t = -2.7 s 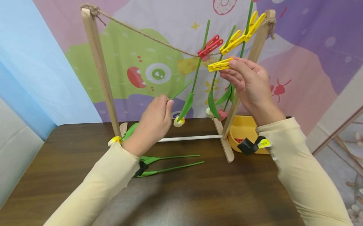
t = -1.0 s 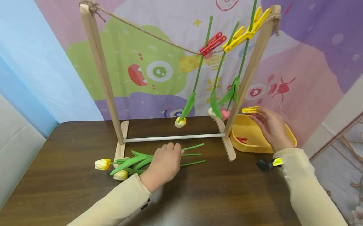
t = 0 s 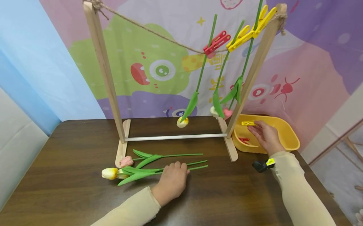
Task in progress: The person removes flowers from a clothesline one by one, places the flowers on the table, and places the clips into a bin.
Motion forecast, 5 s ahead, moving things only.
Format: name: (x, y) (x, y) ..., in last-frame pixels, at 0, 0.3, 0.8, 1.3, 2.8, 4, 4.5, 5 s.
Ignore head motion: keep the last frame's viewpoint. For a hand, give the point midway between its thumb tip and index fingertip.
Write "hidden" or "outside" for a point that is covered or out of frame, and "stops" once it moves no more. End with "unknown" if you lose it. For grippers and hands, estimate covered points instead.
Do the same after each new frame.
yellow clothespin: (248, 124) (247, 123) (246, 126) (245, 126) (239, 133) (239, 135) (242, 137) (242, 137)
yellow tulip: (155, 171) (156, 172) (156, 172) (155, 172) (154, 176) (154, 177) (157, 178) (157, 178)
left hand: (184, 169) (182, 170) (179, 170) (180, 168) (180, 169) (178, 169) (176, 168) (174, 158)
right hand: (249, 120) (249, 120) (248, 123) (247, 123) (237, 132) (237, 134) (240, 129) (238, 122)

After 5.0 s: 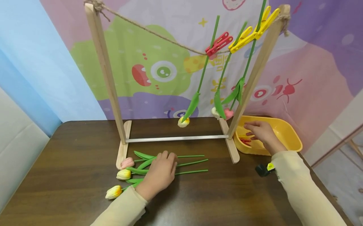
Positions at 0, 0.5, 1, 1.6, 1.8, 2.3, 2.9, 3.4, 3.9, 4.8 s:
left hand: (175, 159) (172, 148) (172, 140) (171, 135) (171, 133) (171, 128) (174, 113) (181, 96) (189, 80) (202, 66)
right hand: (239, 123) (232, 121) (221, 118) (217, 112) (217, 111) (219, 101) (224, 85) (227, 58) (226, 42) (221, 41)

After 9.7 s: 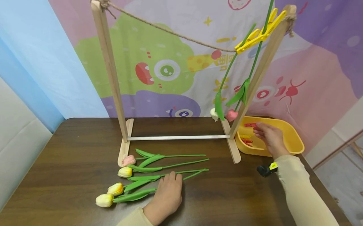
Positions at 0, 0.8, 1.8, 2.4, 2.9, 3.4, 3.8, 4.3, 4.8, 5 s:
red clothespin: (251, 126) (244, 131) (244, 133) stops
left hand: (177, 181) (177, 181) (178, 179) (180, 166) (191, 136) (199, 104) (212, 82) (222, 73) (228, 74) (228, 75)
right hand: (251, 122) (244, 128) (245, 130) (248, 120) (254, 99) (255, 79) (258, 56) (258, 46) (256, 45) (256, 42)

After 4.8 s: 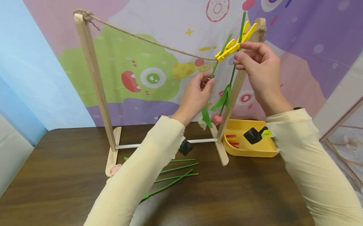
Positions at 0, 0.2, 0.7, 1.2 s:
right hand: (233, 53) (232, 50) (228, 50) (227, 47)

